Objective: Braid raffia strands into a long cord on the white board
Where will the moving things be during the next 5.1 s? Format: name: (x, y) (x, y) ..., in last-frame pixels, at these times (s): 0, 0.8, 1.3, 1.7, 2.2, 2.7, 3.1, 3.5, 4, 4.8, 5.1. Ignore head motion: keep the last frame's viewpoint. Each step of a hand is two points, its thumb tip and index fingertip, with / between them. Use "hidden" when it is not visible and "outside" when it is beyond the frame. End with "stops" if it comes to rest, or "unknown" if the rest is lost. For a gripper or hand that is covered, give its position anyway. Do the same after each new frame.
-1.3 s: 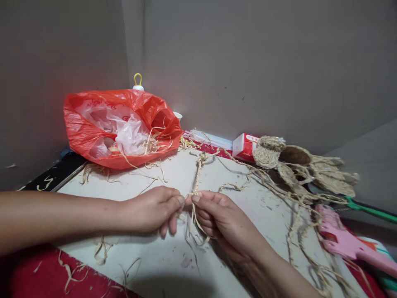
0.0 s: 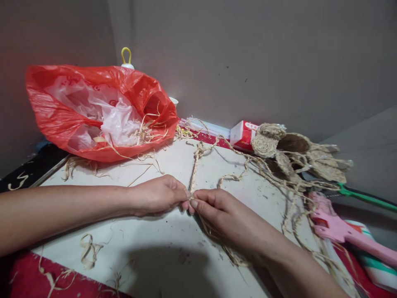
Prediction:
braided raffia cord: (194, 174) (193, 174) (190, 174) (190, 172) (193, 171) (200, 168) stops
loose raffia strand: hidden hidden hidden hidden hidden hidden hidden hidden (131, 121) (125, 212) (176, 193)
left hand: (191, 199)/(189, 210) (194, 199)/(186, 209) (194, 193)/(184, 204) (194, 197)/(182, 207) (197, 199)/(186, 208) (167, 183)/(161, 191) (135, 129)/(126, 132) unknown
right hand: (188, 202)/(188, 216) (183, 214)/(182, 222) (183, 229)/(203, 253) (179, 188)/(189, 208) (186, 189)/(203, 208) (195, 184)/(208, 203) (194, 185)/(206, 203) (190, 188)/(206, 205) (190, 187)/(206, 206) (191, 187)/(209, 206) (191, 187)/(209, 207)

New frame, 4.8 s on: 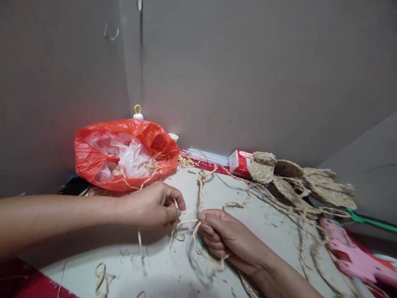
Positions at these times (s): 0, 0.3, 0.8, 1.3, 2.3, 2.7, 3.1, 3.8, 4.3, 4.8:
braided raffia cord: (201, 196) (200, 196) (199, 195) (198, 196) (197, 195) (198, 196) (197, 197) (194, 197) stops
loose raffia strand: (140, 236) (182, 219) (184, 235) (178, 231) hidden hidden hidden hidden hidden hidden
left hand: (181, 214)/(184, 216) (188, 219)/(186, 221) (194, 230)/(188, 226) (196, 225)/(195, 219) (189, 220)/(194, 231) (193, 228)/(196, 234) (192, 229)/(197, 231) (187, 216)/(194, 213) (190, 224)/(192, 240) (194, 227)/(191, 237)
right hand: (195, 213)/(213, 233) (195, 213)/(213, 234) (195, 212)/(214, 235) (194, 212)/(213, 235) (189, 213)/(192, 231) (188, 212)/(205, 234) (185, 216)/(197, 237) (187, 217)/(190, 232) (188, 222)/(194, 239) (191, 228)/(200, 246)

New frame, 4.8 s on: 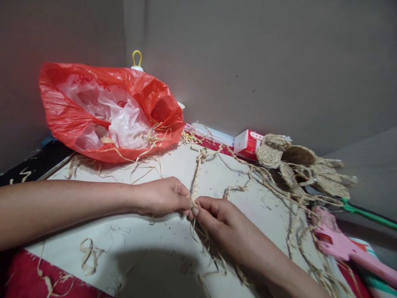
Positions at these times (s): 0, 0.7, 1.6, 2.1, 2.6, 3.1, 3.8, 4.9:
braided raffia cord: (196, 179) (197, 180) (198, 180) (197, 177) (198, 181) (201, 176) (203, 180) (207, 181)
left hand: (193, 207)/(189, 217) (193, 208)/(182, 215) (195, 210)/(192, 222) (199, 207)/(191, 224) (198, 212)/(196, 228) (205, 204)/(192, 216) (142, 148)/(131, 157) (160, 124)/(156, 118)
right hand: (189, 208)/(196, 224) (191, 207)/(200, 229) (183, 258)/(178, 263) (189, 193)/(190, 217) (187, 198)/(195, 226) (192, 191)/(201, 216) (191, 196)/(207, 218) (190, 200)/(204, 219)

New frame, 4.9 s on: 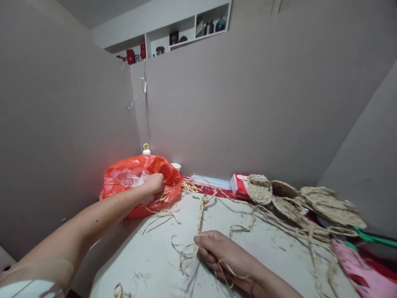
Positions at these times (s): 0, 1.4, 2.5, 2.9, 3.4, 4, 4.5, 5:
left hand: (168, 183)/(165, 178) (147, 181)/(154, 177) (165, 182)/(163, 179) (161, 181)/(158, 179) (162, 167)/(153, 172) (155, 169)/(153, 173) (155, 172)/(150, 174) (152, 173)/(161, 167)

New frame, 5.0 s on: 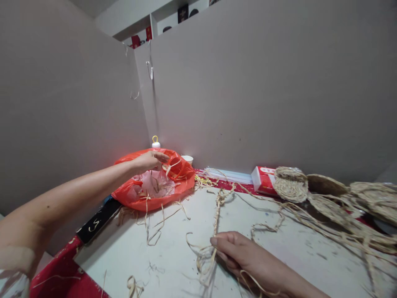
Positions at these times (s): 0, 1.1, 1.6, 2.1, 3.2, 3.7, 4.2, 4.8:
left hand: (161, 167)/(170, 161) (178, 169)/(177, 168) (173, 167)/(167, 172) (168, 163)/(167, 167) (174, 187)/(180, 185) (174, 174)/(173, 179) (163, 167)/(169, 162) (184, 185)/(181, 183)

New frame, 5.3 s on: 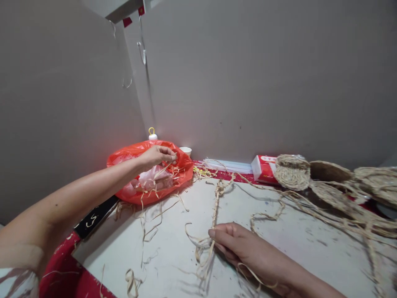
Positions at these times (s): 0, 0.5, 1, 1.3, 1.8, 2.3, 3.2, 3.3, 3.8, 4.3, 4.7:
braided raffia cord: (216, 210) (215, 210) (210, 210) (210, 209) (210, 210) (208, 213) (210, 210) (211, 210) (204, 211) (207, 214) (207, 213)
loose raffia strand: (163, 169) (156, 174) (172, 242) (185, 247) (189, 253) (188, 268) hidden hidden hidden hidden hidden
left hand: (175, 158)/(177, 159) (172, 157)/(174, 162) (209, 229)/(202, 232) (210, 223)/(203, 229) (209, 232)/(212, 234) (200, 234)/(208, 249) (206, 245)/(209, 252) (207, 246)/(213, 250) (198, 222)/(201, 230) (207, 241)/(208, 255) (207, 240)/(202, 243)
right hand: (205, 231)/(227, 254) (205, 230)/(226, 253) (204, 229)/(226, 252) (206, 224)/(225, 250) (207, 227)/(223, 251) (206, 234)/(215, 256) (199, 229)/(218, 254) (199, 227)/(218, 252) (198, 229)/(206, 246) (201, 236)/(211, 258) (206, 239)/(214, 260)

